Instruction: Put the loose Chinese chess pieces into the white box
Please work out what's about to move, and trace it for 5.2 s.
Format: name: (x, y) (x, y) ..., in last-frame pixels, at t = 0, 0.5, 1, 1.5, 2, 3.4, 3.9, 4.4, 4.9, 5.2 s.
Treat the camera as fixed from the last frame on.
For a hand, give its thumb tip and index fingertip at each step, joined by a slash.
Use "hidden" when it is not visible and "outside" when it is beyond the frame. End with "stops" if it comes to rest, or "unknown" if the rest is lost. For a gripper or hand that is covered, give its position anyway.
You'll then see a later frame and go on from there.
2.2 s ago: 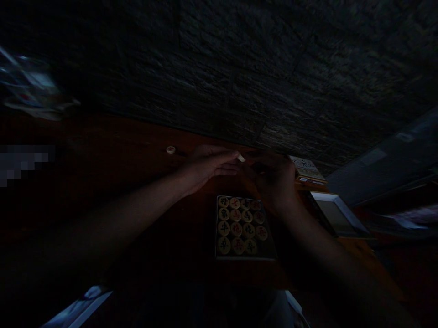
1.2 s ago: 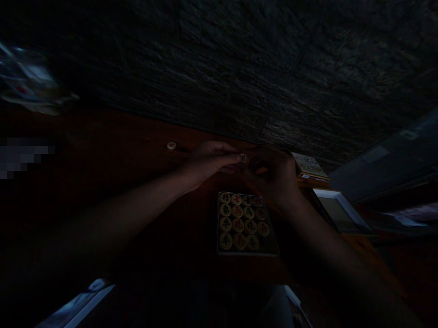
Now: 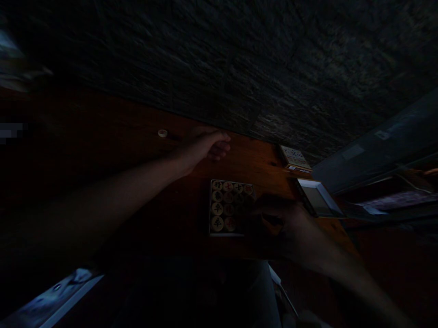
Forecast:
round wooden chess piece: hidden hidden hidden hidden hidden (169, 175) (169, 174) (232, 144) (233, 149) (233, 145)
left hand: (231, 135)/(230, 142) (230, 135)/(230, 141) (229, 135)/(229, 141) (229, 135)/(229, 140) (228, 135)/(229, 140) (218, 116)/(219, 121) (172, 183)/(174, 176) (237, 147)/(235, 144) (237, 160)/(238, 144) (237, 153)/(237, 141)
right hand: (252, 232)/(241, 220) (254, 233)/(240, 234) (259, 232)/(243, 232) (261, 236)/(245, 236) (259, 233)/(242, 230) (267, 222)/(264, 238) (240, 131)/(241, 146) (232, 142)/(229, 152) (230, 145)/(231, 150) (233, 146)/(230, 146)

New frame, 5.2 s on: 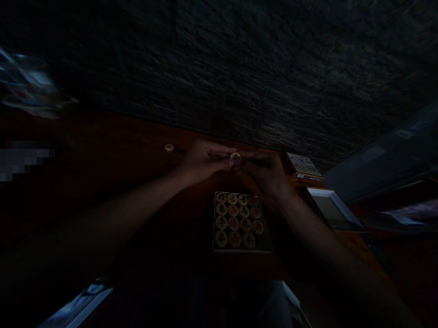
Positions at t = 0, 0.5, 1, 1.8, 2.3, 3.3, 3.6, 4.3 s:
left hand: (239, 165)/(240, 153) (241, 164)/(239, 155) (240, 169)/(240, 159) (238, 151)/(236, 155) (240, 151)/(239, 163) (240, 155)/(238, 164) stops
right hand: (235, 159)/(232, 159) (234, 159)/(233, 160) (233, 158)/(235, 162) (233, 158)/(233, 155) (233, 165)/(233, 152) stops

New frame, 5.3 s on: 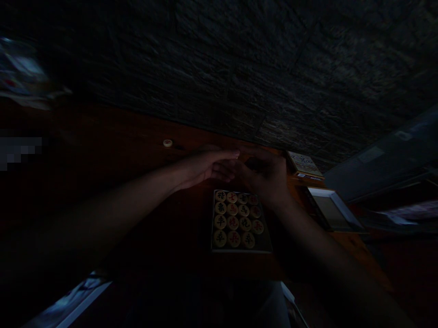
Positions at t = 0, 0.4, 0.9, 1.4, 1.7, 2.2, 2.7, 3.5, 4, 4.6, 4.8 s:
round wooden chess piece: (237, 157) (236, 157) (239, 155) (239, 154) (240, 153) (240, 153) (238, 153) (240, 154) (240, 157) (269, 228) (263, 237)
left hand: (243, 152)/(239, 162) (242, 151)/(239, 161) (241, 152)/(241, 154) (245, 154)/(243, 147) (243, 160)/(243, 148) (245, 157)/(243, 149) (246, 153)/(243, 148) (245, 153)/(246, 147) (245, 153)/(245, 147) (233, 140)/(237, 148) (235, 143)/(236, 151)
right hand: (232, 163)/(232, 149) (232, 164)/(233, 151) (235, 161)/(235, 149) (237, 153)/(239, 151) (243, 148)/(241, 154) (237, 153)/(240, 152) (239, 153)/(239, 151) (238, 160)/(236, 151) (242, 164)/(234, 153) (272, 231)/(264, 223) (278, 250)/(263, 240)

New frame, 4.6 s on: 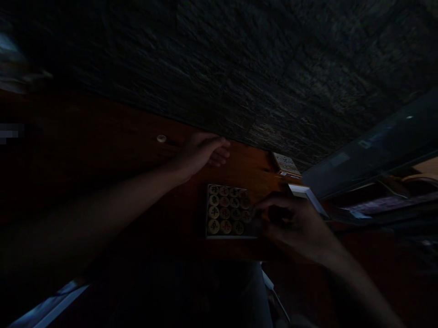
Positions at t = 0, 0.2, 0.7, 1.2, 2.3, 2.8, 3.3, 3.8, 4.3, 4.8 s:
round wooden chess piece: (256, 217) (251, 224) (247, 228) stops
round wooden chess piece with red character: (162, 138) (162, 138) (162, 138) (162, 138) (198, 143) (215, 145) (229, 153) (229, 153) stops
right hand: (258, 218)/(252, 212) (263, 234)/(251, 227) (263, 237)/(250, 232) (264, 247)/(249, 242) (236, 146)/(234, 150) (233, 150)/(228, 153) (228, 156)/(227, 153) (231, 150)/(229, 156) stops

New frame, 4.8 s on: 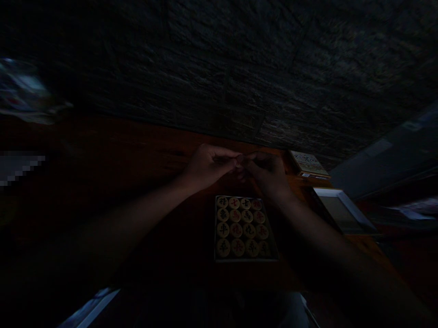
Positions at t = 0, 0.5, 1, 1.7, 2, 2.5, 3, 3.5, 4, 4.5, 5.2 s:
left hand: (244, 162)/(245, 159) (247, 169)/(246, 156) (244, 161)/(246, 158) (246, 163)/(249, 158) (246, 163)/(245, 152) (246, 158)/(247, 152) (244, 161)/(247, 156) (249, 172)/(249, 156) (247, 155)/(246, 153) (248, 163)/(250, 156) (245, 159)/(248, 154)

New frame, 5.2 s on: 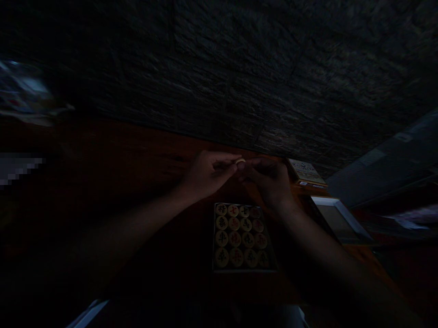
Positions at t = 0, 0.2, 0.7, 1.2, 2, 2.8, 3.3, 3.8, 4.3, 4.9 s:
left hand: (244, 167)/(247, 162) (246, 170)/(250, 172) (245, 172)/(244, 164) (245, 165)/(242, 174) (248, 164)/(242, 172) (248, 166)/(247, 172) stops
right hand: (237, 164)/(239, 167) (239, 162)/(240, 171) (239, 162)/(238, 164) (234, 174)/(234, 162) (236, 175)/(235, 159) (236, 176)/(236, 162) stops

